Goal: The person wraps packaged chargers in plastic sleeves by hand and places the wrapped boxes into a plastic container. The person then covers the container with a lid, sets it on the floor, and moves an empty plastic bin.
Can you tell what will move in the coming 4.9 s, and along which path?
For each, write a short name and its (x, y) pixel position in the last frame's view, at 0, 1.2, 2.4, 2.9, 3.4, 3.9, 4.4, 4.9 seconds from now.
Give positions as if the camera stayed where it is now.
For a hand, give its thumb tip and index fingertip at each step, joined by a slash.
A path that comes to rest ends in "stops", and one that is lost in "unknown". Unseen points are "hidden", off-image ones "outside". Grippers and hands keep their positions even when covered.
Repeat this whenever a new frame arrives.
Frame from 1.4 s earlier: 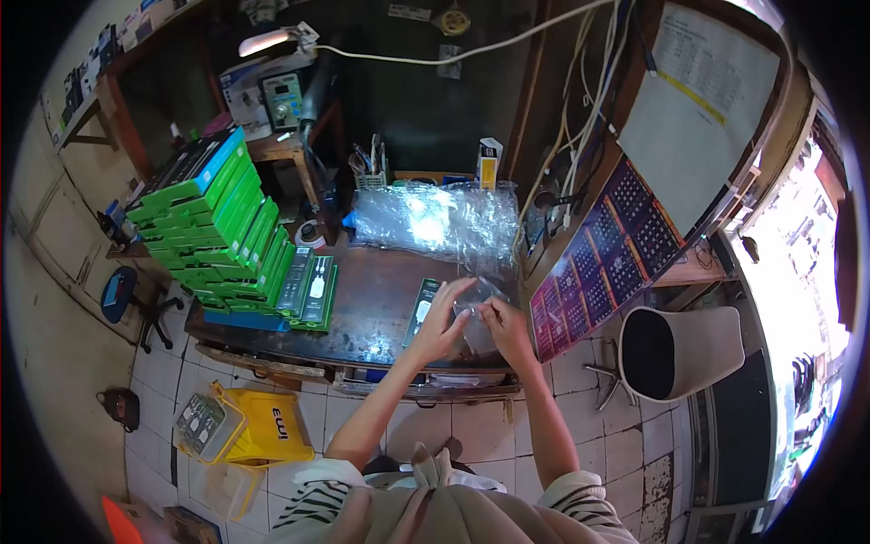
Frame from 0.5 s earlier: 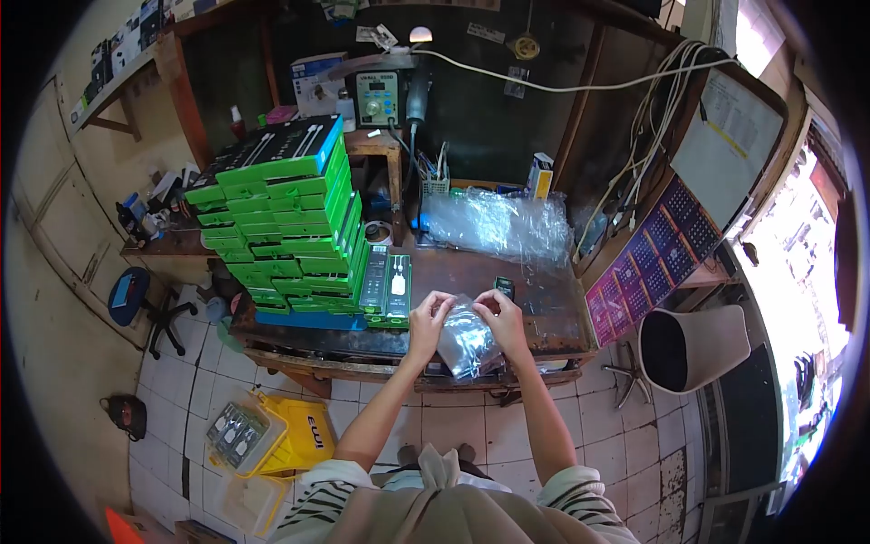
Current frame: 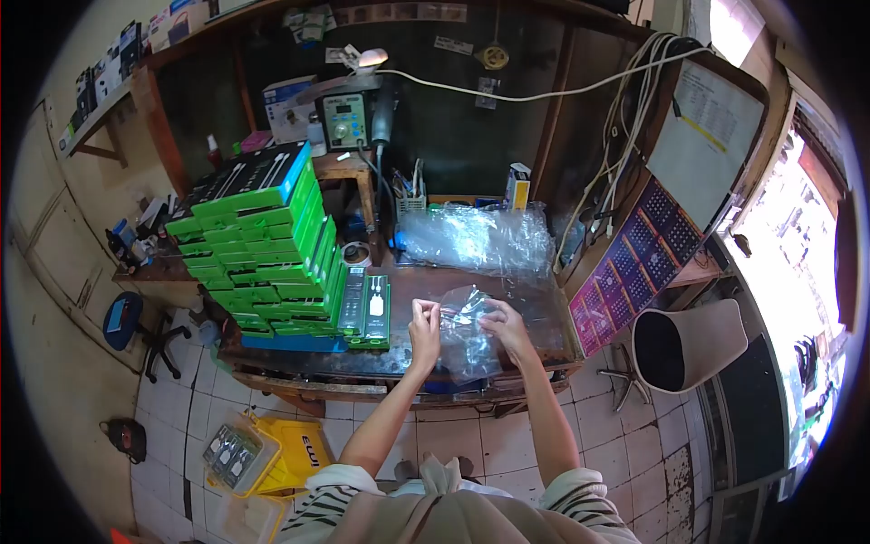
green and black charger box: (477, 316) (477, 316) (477, 316) (477, 316) (477, 316) (476, 317) (490, 279) (487, 253)
clear plastic sleeve: (464, 333) (464, 330) (432, 332) stops
left hand: (435, 305)/(431, 307) (440, 300)/(438, 303) (427, 307)/(418, 307) (431, 309)/(434, 290) (435, 313)/(430, 306) (438, 315)/(436, 308) stops
right hand: (479, 320)/(484, 301) (550, 310)/(556, 289) (444, 311)/(446, 300) (447, 312)/(441, 303) (469, 296)/(466, 293) (467, 325)/(474, 323) (500, 284)/(479, 284) (471, 267)/(478, 256)

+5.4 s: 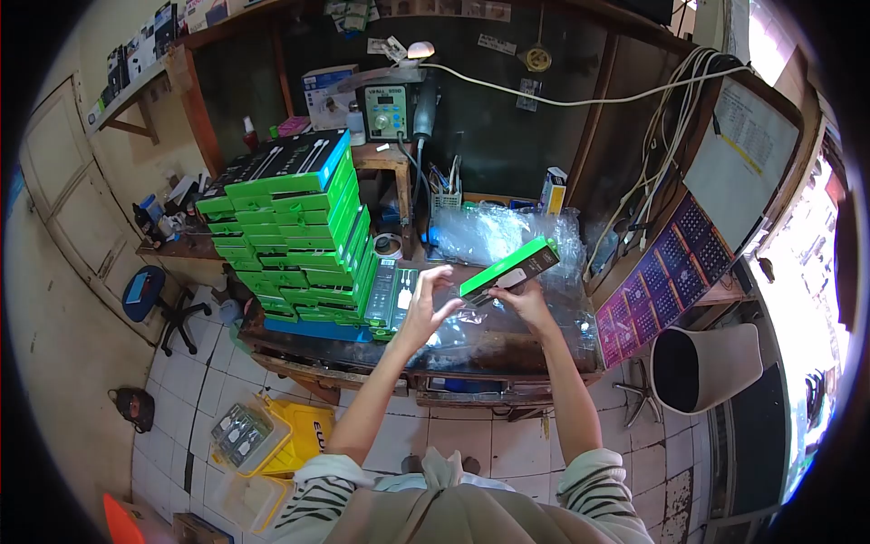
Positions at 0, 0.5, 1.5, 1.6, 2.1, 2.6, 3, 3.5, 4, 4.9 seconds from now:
green and black charger box: (510, 271) (510, 273) (464, 319) (466, 320) (468, 322) (465, 306) (469, 324) stops
clear plastic sleeve: (455, 332) (460, 330) (462, 335) (464, 337) (463, 331) (470, 302) (474, 301) (476, 307) (474, 308) (474, 317)
left hand: (465, 307)/(457, 277) (477, 308)/(449, 262) (469, 307)/(466, 290) (469, 307)/(466, 294) (456, 311)/(448, 302) (456, 269)/(450, 264) (457, 260)/(447, 253) (470, 296)/(469, 292) (460, 273)/(459, 284) (472, 298)/(468, 278)
right hand: (491, 292)/(496, 280) (493, 297)/(499, 278) (476, 316)/(478, 295) (477, 319)/(482, 298) (487, 314)/(495, 299) (504, 276)/(507, 271) (507, 263)/(513, 246) (482, 302)/(501, 271) (496, 277)/(490, 287) (491, 295)/(490, 310)

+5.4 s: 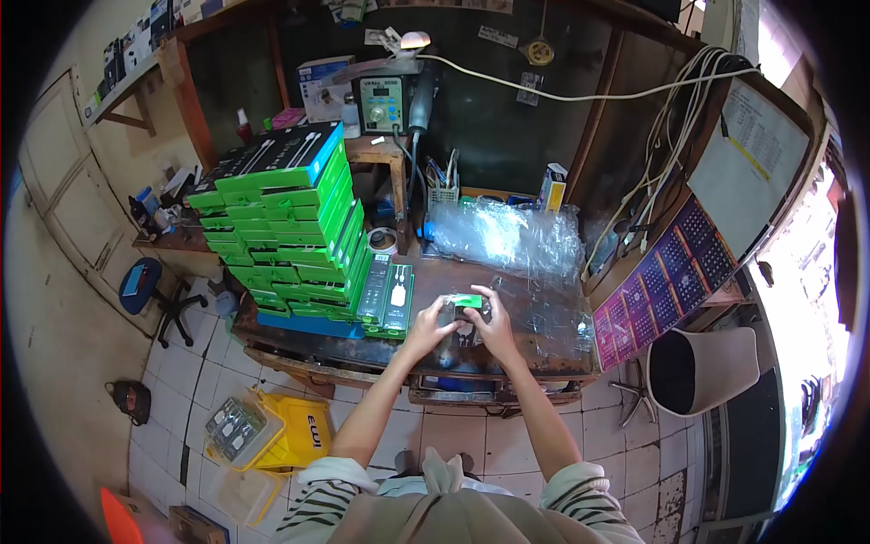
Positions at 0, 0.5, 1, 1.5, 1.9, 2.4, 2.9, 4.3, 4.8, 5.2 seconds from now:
green and black charger box: (466, 316) (436, 339) (264, 423) (219, 432) (221, 421) (225, 417) (216, 414) stops
clear plastic sleeve: (466, 320) (436, 339) (264, 423) (219, 433) (220, 421) stops
green and black charger box: (374, 288) (374, 288) (374, 288) (374, 288) (374, 288) (374, 288) (374, 288) (374, 288) (381, 294) (396, 300)
left hand: (464, 323)/(455, 300) (430, 341)/(421, 335) (261, 426)/(260, 419) (219, 438)/(227, 442) (224, 424)/(235, 429) (219, 430)/(212, 435) (217, 432)/(208, 430) (359, 327)/(352, 318) (363, 319)/(366, 315) (386, 315)/(386, 305)
right hand: (468, 310)/(476, 289) (442, 324)/(448, 321) (269, 422)/(271, 413) (215, 428)/(221, 423) (227, 418)/(233, 407) (236, 406)/(237, 390) (229, 398)/(227, 395) (394, 324)/(389, 313) (377, 324)/(394, 298) (408, 325)/(419, 305)

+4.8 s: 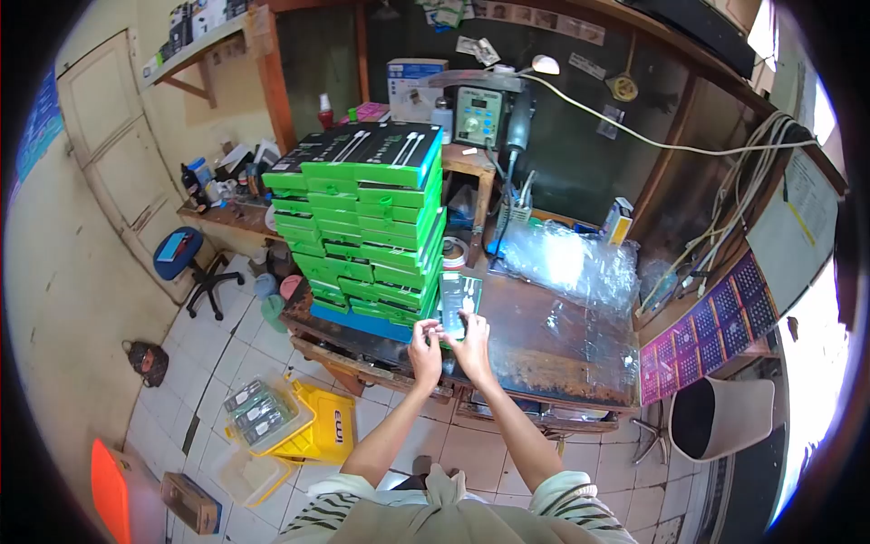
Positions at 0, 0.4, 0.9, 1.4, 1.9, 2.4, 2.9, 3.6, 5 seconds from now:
green and black charger box: (453, 305) (469, 314) (531, 344) (542, 340) stops
clear plastic sleeve: (574, 326) (574, 326) (574, 326) (574, 326) (577, 333) (579, 317) (548, 321) (524, 326) (522, 331)
left hand: (432, 327)/(434, 323) (458, 327)/(459, 317) (529, 358)/(532, 334) (561, 344)/(561, 327) (566, 342)/(566, 337) (553, 315)/(550, 311) (557, 322)/(556, 286) (534, 295)/(526, 298) (532, 299)/(525, 278)
right hand: (445, 335)/(466, 310) (477, 339)/(489, 321) (561, 354)/(552, 355) (579, 349)/(584, 341) (577, 352)/(584, 344) (606, 334)/(609, 328) (581, 302)/(580, 299) (560, 295)/(563, 288) (556, 299)/(559, 286)

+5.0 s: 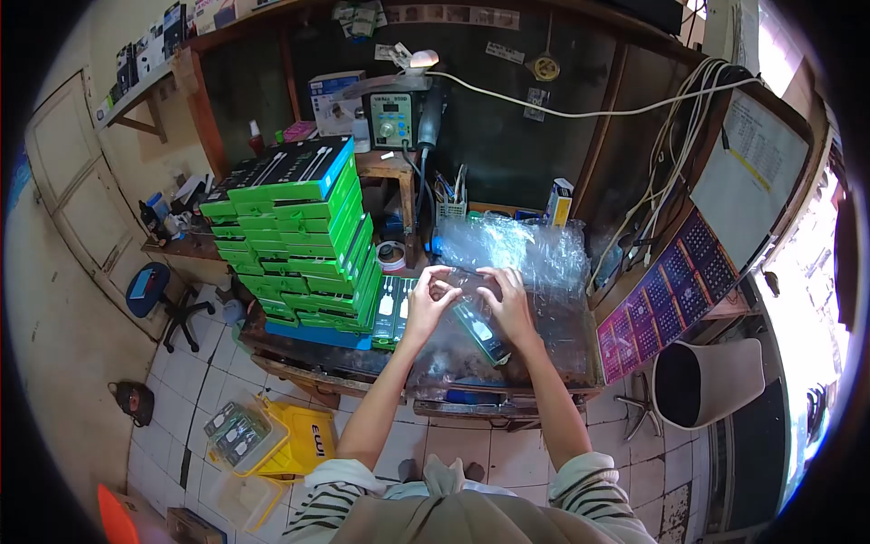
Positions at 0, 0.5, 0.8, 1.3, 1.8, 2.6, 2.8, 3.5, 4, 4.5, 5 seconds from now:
green and black charger box: (481, 330) (481, 330) (481, 330) (480, 332) (505, 274) (500, 296) (496, 300) (487, 293) (485, 290) (466, 302) (471, 320)
clear plastic sleeve: (455, 324) (453, 325) (442, 335) (436, 333) (432, 340) (430, 341) (434, 342) (436, 342) (438, 346) (447, 348) (461, 346)
left hand: (458, 291)/(449, 271) (455, 291)/(444, 265) (455, 297)/(461, 283) (445, 298)/(441, 291) (452, 300)/(452, 292) (456, 301)/(456, 293) (463, 304)/(463, 292) (465, 309)/(453, 281) (472, 308)/(457, 280) (470, 291)/(457, 263) (470, 307)/(460, 278)
right hand: (482, 288)/(483, 275) (476, 293)/(480, 289) (470, 298)/(472, 291) (471, 328)/(490, 310) (511, 294)/(514, 261) (505, 314)/(491, 285) (501, 318)/(484, 290) (506, 301)/(510, 262) (506, 281)/(518, 261) (485, 298)/(494, 270) (480, 310)/(487, 294)

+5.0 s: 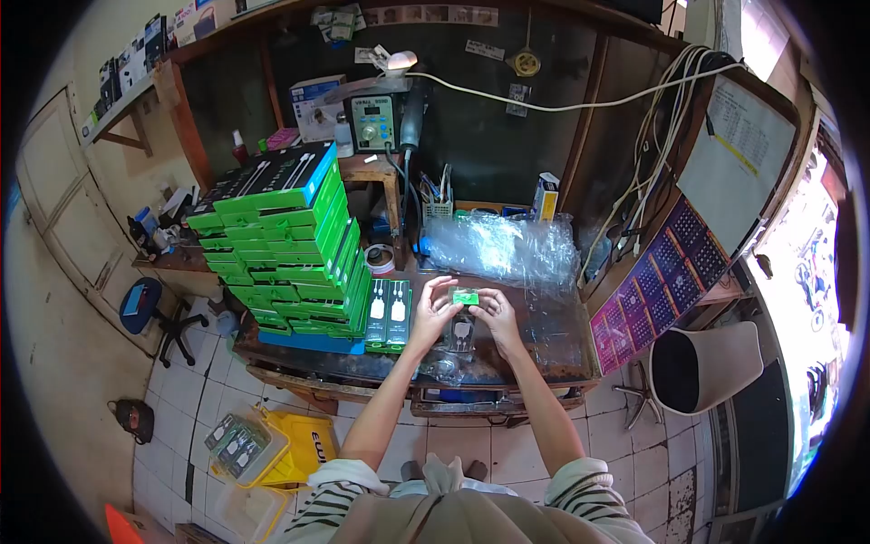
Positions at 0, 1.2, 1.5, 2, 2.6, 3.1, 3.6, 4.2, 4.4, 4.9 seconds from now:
green and black charger box: (462, 320) (466, 320) (467, 328) (467, 328) (467, 328) (469, 326) (468, 323) (450, 349) (392, 387) (244, 458)
clear plastic sleeve: (454, 345) (470, 307) (466, 316) (470, 318) (469, 319) (469, 324) (467, 327) (447, 349) (395, 383) (252, 453)
left hand: (461, 306)/(449, 278) (459, 267)/(455, 267) (457, 275)/(448, 262) (461, 291)/(457, 294) (453, 287)/(448, 298) (468, 307)/(457, 280) (466, 329)/(458, 310) (440, 340)/(402, 315) (385, 371)/(352, 345) (244, 456)/(249, 455)
right hand: (471, 308)/(477, 292) (500, 277)/(504, 269) (478, 298)/(479, 298) (495, 292)/(490, 299) (490, 295)/(490, 310) (483, 304)/(483, 317) (468, 315)/(473, 299) (449, 331)/(448, 332) (395, 361)/(395, 361) (263, 456)/(265, 446)

